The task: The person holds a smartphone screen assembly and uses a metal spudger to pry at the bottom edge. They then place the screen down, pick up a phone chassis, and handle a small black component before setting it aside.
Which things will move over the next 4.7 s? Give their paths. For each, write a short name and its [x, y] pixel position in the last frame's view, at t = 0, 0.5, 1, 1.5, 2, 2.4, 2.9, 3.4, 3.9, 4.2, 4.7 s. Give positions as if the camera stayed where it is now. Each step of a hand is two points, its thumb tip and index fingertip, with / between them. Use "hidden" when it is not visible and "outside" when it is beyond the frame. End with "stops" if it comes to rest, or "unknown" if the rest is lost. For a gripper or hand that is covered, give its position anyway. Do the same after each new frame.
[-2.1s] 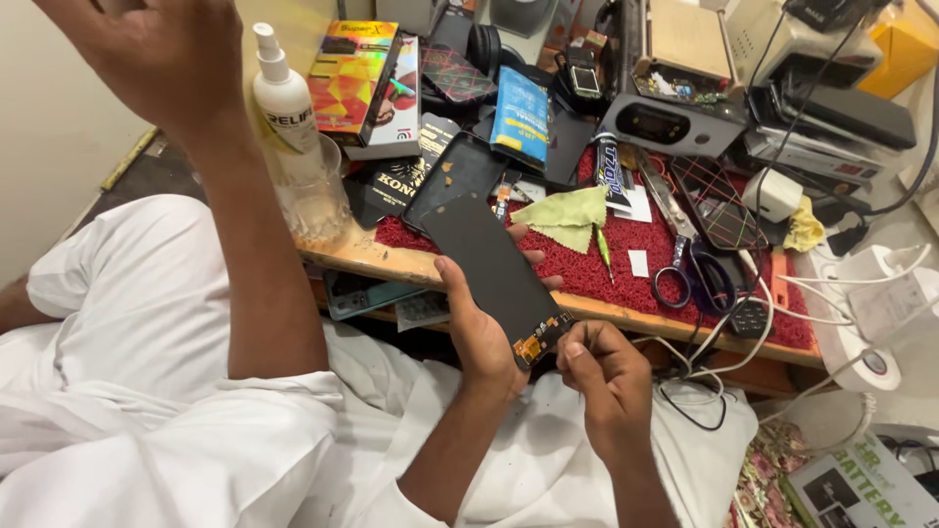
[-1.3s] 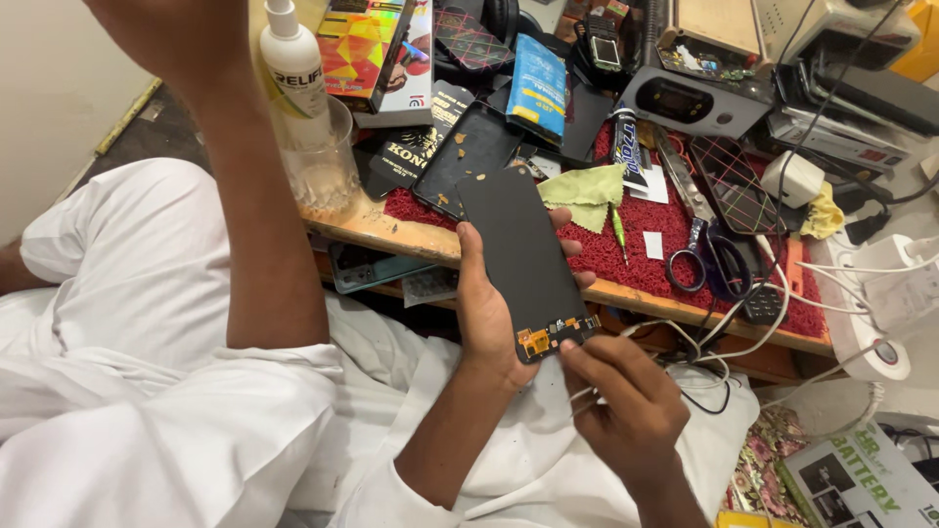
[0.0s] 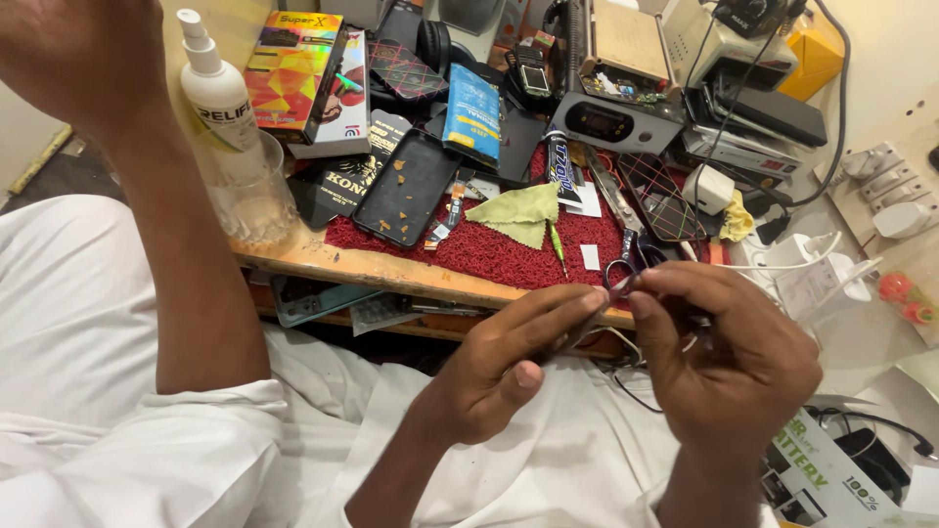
black phone screen assembly with orange flex cable: [584, 320] [605, 350] [552, 325] [547, 327] [540, 327] [489, 369] [413, 382] [393, 375] [443, 377] [411, 386] [385, 376]
metal tweezers: hidden [697, 354] [695, 347] [635, 358] [619, 393] [547, 278] [489, 185] [515, 194] stops
left hand: [539, 370]/[588, 303] [583, 405]/[614, 330] [488, 283]/[585, 269] [486, 278]/[582, 278] [486, 279]/[571, 270] [444, 328]/[512, 318] [377, 342]/[440, 339] [361, 327]/[418, 333] [399, 337]/[463, 335] [381, 340]/[445, 348] [331, 342]/[407, 324]
right hand: [635, 287]/[654, 271] [671, 303]/[688, 301] [659, 296]/[664, 284] [629, 310]/[628, 243] [609, 344]/[601, 292] [575, 370]/[567, 347] [525, 198]/[535, 196] [489, 423]/[484, 397] [533, 454]/[536, 457] [528, 389]/[530, 369] [507, 357]/[515, 342]

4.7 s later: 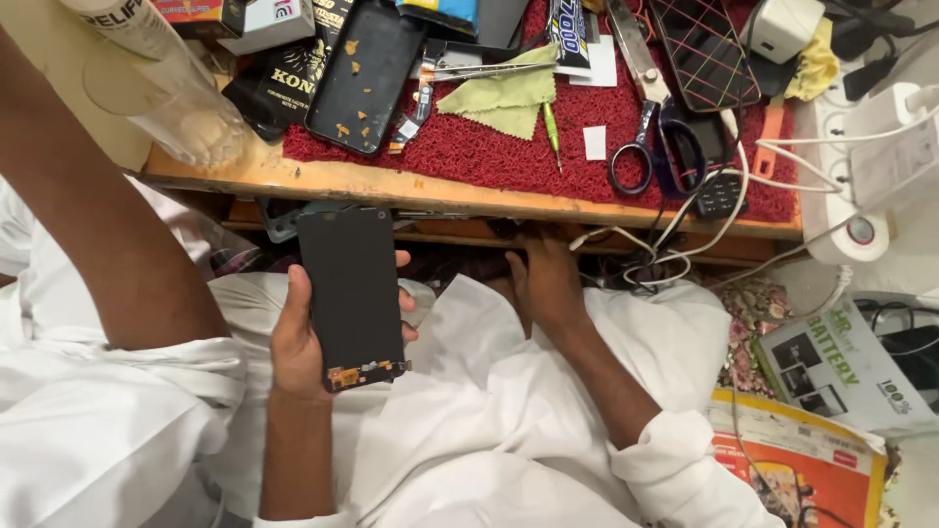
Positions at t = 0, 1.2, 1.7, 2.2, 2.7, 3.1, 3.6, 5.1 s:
black phone screen assembly with orange flex cable: [354, 298] [337, 347] [365, 360] [387, 322] [335, 329] [358, 295] [357, 303] [343, 278]
orange sliding desk tray: [499, 238] [504, 276] [507, 254] [500, 223] [486, 229] [507, 226] [528, 221] [514, 222]
left hand: [287, 269]/[375, 240] [283, 313]/[359, 288] [318, 324]/[392, 312] [339, 290]/[404, 281] [284, 316]/[337, 281] [301, 281]/[357, 252] [309, 287]/[361, 253] [310, 267]/[347, 232]
right hand: [511, 257]/[521, 241] [520, 303]/[528, 294] [522, 272]/[533, 269] [523, 230]/[531, 224] [347, 231]/[342, 189] [361, 204]/[377, 171] [370, 201]/[385, 177] [530, 247]/[542, 229]

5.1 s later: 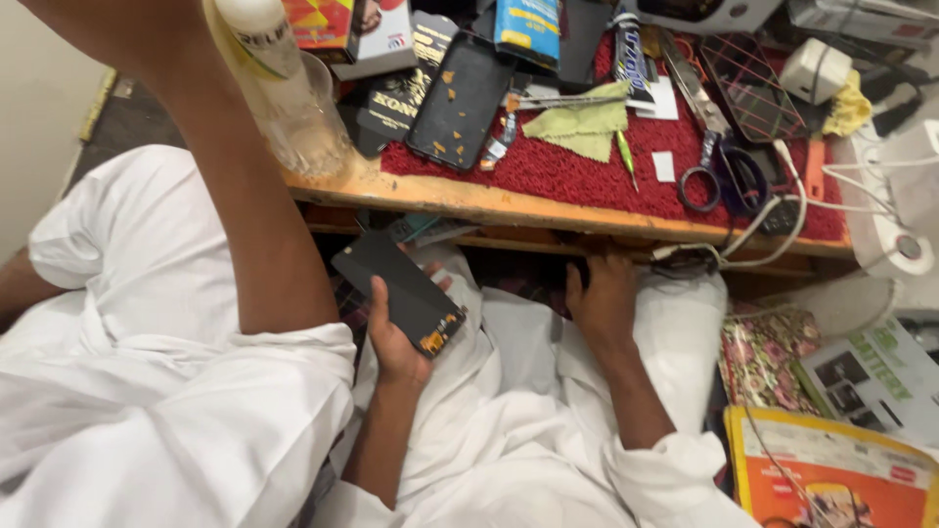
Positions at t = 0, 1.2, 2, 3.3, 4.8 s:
black phone screen assembly with orange flex cable: [399, 292] [385, 329] [414, 311] [453, 344] [606, 312]
phone chassis with exposed battery: [512, 256] [512, 256] [537, 297] [577, 279] [510, 317]
orange sliding desk tray: [558, 245] [558, 333] [566, 316] stops
left hand: [373, 279]/[402, 248] [372, 307]/[402, 300] [407, 284]/[439, 291] [459, 329]/[471, 313] [498, 286]/[540, 292]
right hand: [570, 269]/[582, 252] [577, 372]/[587, 358] [537, 336]/[548, 276] [561, 311]/[592, 261] [620, 344]/[577, 283]

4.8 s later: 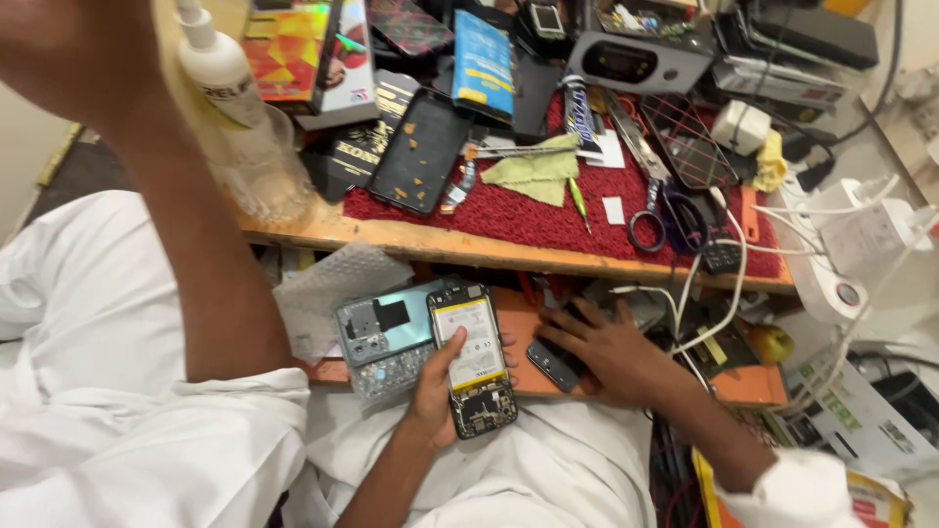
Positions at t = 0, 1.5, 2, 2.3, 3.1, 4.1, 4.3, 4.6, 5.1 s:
phone chassis with exposed battery: [472, 359] [502, 334] [547, 337] [539, 337] [569, 322] [543, 342] stops
teal phone back cover: [393, 321] [393, 321] [406, 319] [413, 319] [413, 319] [427, 308] [444, 294] [451, 292] [433, 289]
white bubble wrap sheet: [335, 290] [335, 290] [335, 290] [335, 285] [529, 376] hidden hidden hidden hidden
small clear bubble wrap pouch: [393, 370] [393, 370] [441, 349] [428, 358] [428, 358] [358, 340] [372, 328] [385, 334] [405, 343]
stack of small notebooks: [289, 270] [289, 270] [289, 270] [289, 270] [289, 270] [289, 270] [289, 270] [321, 282] [339, 271]
left hand: [461, 328]/[503, 333] [458, 332]/[506, 311] [447, 386]/[429, 341] [406, 356]/[374, 311] [528, 426]/[527, 404] [451, 335]/[440, 292] [468, 312]/[458, 272] [443, 325]/[421, 276] [361, 299]/[365, 251]
right hand: [584, 385]/[540, 324] [510, 393]/[535, 309] [560, 386]/[567, 302] [553, 385]/[561, 304] [580, 369]/[594, 295] [573, 380]/[556, 310] [563, 383]/[553, 309] [559, 386]/[549, 310] [486, 305]/[472, 281]

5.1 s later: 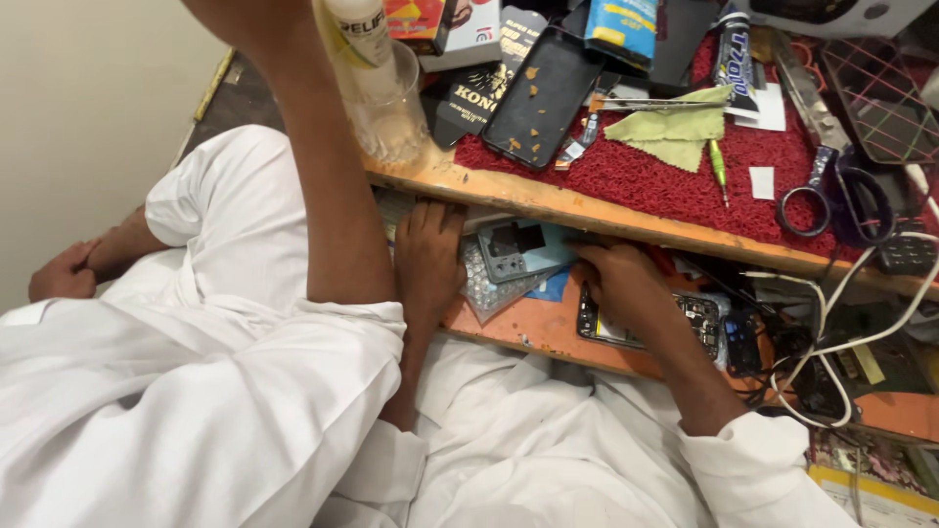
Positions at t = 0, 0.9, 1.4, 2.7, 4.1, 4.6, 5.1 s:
phone chassis with exposed battery: [648, 320] [648, 320] [648, 320] [656, 327] [663, 320] [643, 330] [656, 345]
teal phone back cover: [531, 248] [583, 252] stops
stack of small notebooks: [440, 217] [461, 226] [443, 235] [418, 234] stops
left hand: [457, 248]/[466, 201] [464, 272]/[469, 238] [424, 265]/[414, 225] [635, 369]/[649, 289] [589, 355]/[564, 289] [594, 361]/[592, 288] [596, 320]/[597, 307]
right hand: [581, 272]/[570, 245] [524, 237]/[529, 235] [478, 246]/[499, 229] [714, 369]/[697, 365] [656, 362]/[642, 278] [655, 376]/[636, 304] [668, 349]/[635, 335]

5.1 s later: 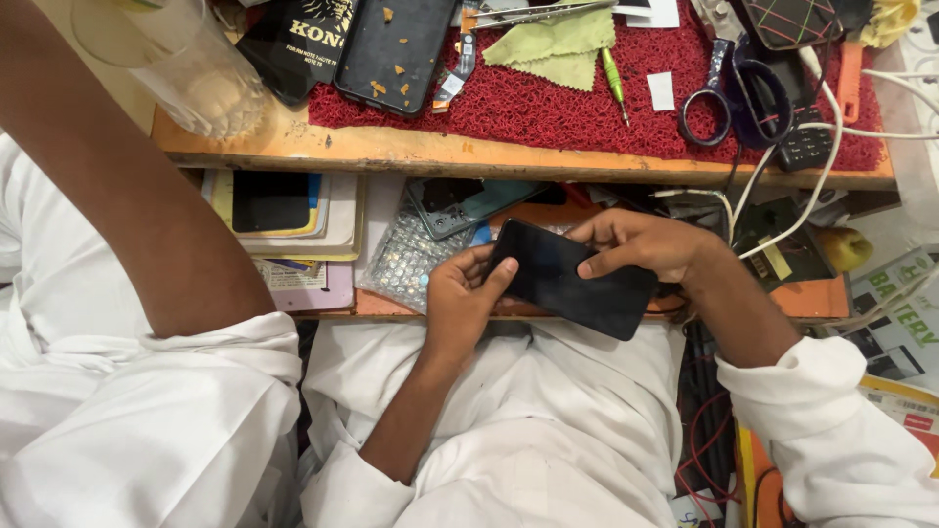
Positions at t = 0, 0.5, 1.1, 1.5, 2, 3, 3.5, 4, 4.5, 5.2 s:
phone chassis with exposed battery: [572, 279] [581, 268] [561, 260] [537, 306] [447, 351] [531, 256] [560, 238] [558, 250] [569, 241] [569, 241]
left hand: [511, 264]/[512, 249] [519, 293]/[503, 239] [496, 282]/[483, 242] [457, 294]/[473, 240] [377, 307]/[452, 279] [462, 231]/[511, 194] [481, 236]/[487, 213] [546, 297]/[490, 238] [550, 249]/[553, 236] [543, 229]/[537, 229]
right hand: [586, 278]/[555, 269] [594, 262]/[566, 236] [556, 264]/[551, 225] [547, 282]/[543, 262] [588, 257]/[596, 246] [550, 339]/[569, 228] [588, 297]/[571, 190] [606, 289]/[564, 211] [563, 337]/[558, 245] [563, 332]/[549, 233]

